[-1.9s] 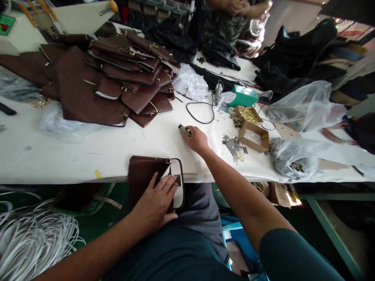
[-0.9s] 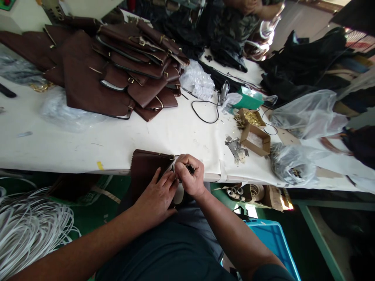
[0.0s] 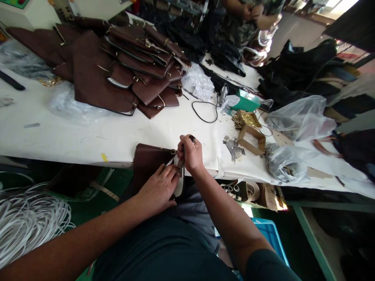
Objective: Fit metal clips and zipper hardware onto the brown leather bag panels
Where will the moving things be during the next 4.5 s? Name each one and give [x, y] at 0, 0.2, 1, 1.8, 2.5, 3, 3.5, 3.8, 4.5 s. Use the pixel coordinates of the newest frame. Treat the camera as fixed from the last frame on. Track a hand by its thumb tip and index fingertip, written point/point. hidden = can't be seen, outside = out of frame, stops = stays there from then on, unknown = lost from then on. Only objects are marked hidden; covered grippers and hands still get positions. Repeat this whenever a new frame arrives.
brown leather bag panel: [154, 167] [154, 166] [154, 165] [192, 196] [192, 191] [188, 181] [191, 179] [188, 185] [192, 187]
gray wrapped hand tool: [184, 153] [186, 157] [195, 169] [208, 180] [184, 161] [187, 158] [186, 161] [194, 158] [206, 154]
small metal backing plate: hidden hidden hidden [195, 178] [181, 174] [174, 171] [174, 172] [174, 170] [175, 174]
left hand: [177, 203]/[180, 175] [177, 202]/[180, 175] [177, 200]/[183, 173] [194, 194]/[192, 182] [181, 179]/[178, 188] [179, 170]/[178, 178] [188, 175]/[182, 176] [189, 176]/[182, 175] [188, 183]/[181, 178]
right hand: [182, 137]/[186, 147] [180, 146]/[184, 156] [188, 161]/[191, 169] [202, 192]/[200, 189] [185, 140]/[185, 153] [200, 137]/[193, 151] [189, 145]/[187, 157] [199, 149]/[194, 158] [227, 138]/[211, 150]

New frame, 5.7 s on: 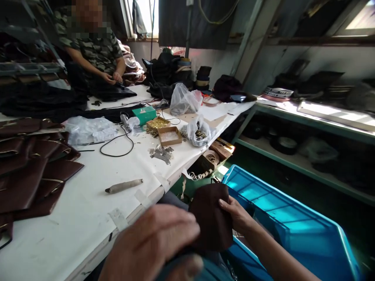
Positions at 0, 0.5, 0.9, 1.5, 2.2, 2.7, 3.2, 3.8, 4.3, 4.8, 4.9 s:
brown leather bag panel: [210, 217] [184, 225] [187, 219] [185, 221] [180, 228] [174, 235] [173, 236] [173, 236] [175, 235] [177, 234] [170, 232]
strip of tape with white backing: [187, 175] [187, 175] [185, 171] [187, 174] hidden hidden hidden hidden hidden hidden [186, 230]
left hand: [177, 224]/[181, 205] [171, 217]/[170, 223] [171, 215]/[175, 209] [173, 212]/[180, 205] [171, 221]/[174, 208] [172, 225]/[170, 210] [171, 224]/[169, 211] [173, 213]/[171, 212] [174, 214]/[171, 214] [176, 210]/[173, 218] [169, 211]/[168, 220]
right hand: [218, 200]/[212, 195] [200, 185]/[194, 187] [184, 171]/[186, 173] [185, 173]/[189, 177] [174, 207]/[178, 206] [169, 212]/[173, 211] [168, 212]/[172, 211] [171, 211]/[173, 211] [173, 209]/[176, 210] [176, 221]/[182, 221] [186, 230]/[189, 231]

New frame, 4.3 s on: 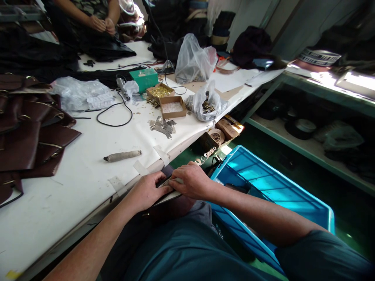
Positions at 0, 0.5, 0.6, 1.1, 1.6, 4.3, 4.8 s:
brown leather bag panel: [171, 205] [173, 203] [167, 201] [182, 203] [179, 196] hidden hidden
brown leather bag panel: hidden hidden hidden hidden hidden outside [23, 158]
strip of tape with white backing: hidden hidden [181, 203] [190, 144] [194, 147] hidden hidden
left hand: [172, 186]/[169, 185] [173, 183]/[171, 189] [167, 182]/[166, 190] [174, 194]/[174, 199] [170, 182]/[169, 189] unknown
right hand: [171, 182]/[174, 183] [172, 193]/[179, 193] [181, 203]/[184, 204] [188, 142]/[192, 150] [203, 144]/[198, 142] outside [60, 150]/[42, 156]

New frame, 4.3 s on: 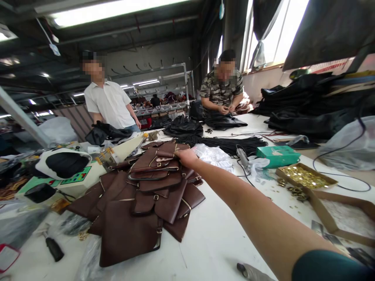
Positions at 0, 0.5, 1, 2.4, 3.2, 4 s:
brown leather bag panel: [170, 150] [173, 225] outside hidden outside outside
right hand: [180, 159]/[173, 155] [199, 231]/[185, 229] outside [275, 182]/[273, 177] outside outside

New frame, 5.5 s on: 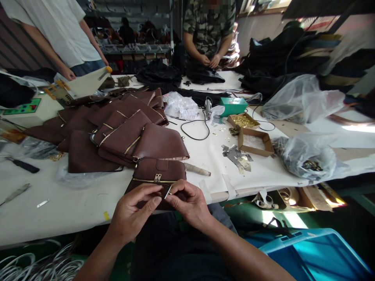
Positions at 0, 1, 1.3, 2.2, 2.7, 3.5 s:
brown leather bag panel: [157, 180] [156, 195] [153, 212] [150, 232] [150, 239] [157, 235]
gold metal clasp: [168, 191] [171, 189] [169, 194] [157, 208] [163, 216] [163, 217]
left hand: [157, 195]/[160, 186] [152, 177]/[151, 170] [147, 192]/[144, 190] [149, 212]/[160, 195] [153, 218]/[164, 200] [154, 218]/[166, 202]
right hand: [166, 196]/[170, 197] [171, 190]/[173, 192] [168, 197]/[171, 198] [157, 208]/[161, 211] [163, 218]/[168, 218] [165, 217]/[168, 222]

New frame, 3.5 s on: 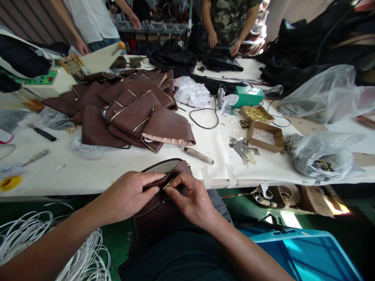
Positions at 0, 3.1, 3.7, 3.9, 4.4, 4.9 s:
brown leather bag panel: [159, 200] [149, 161] [173, 169] [172, 171] [169, 174] [169, 179]
right hand: [168, 187]/[170, 192] [157, 189]/[164, 169] [192, 177]/[189, 180] unknown

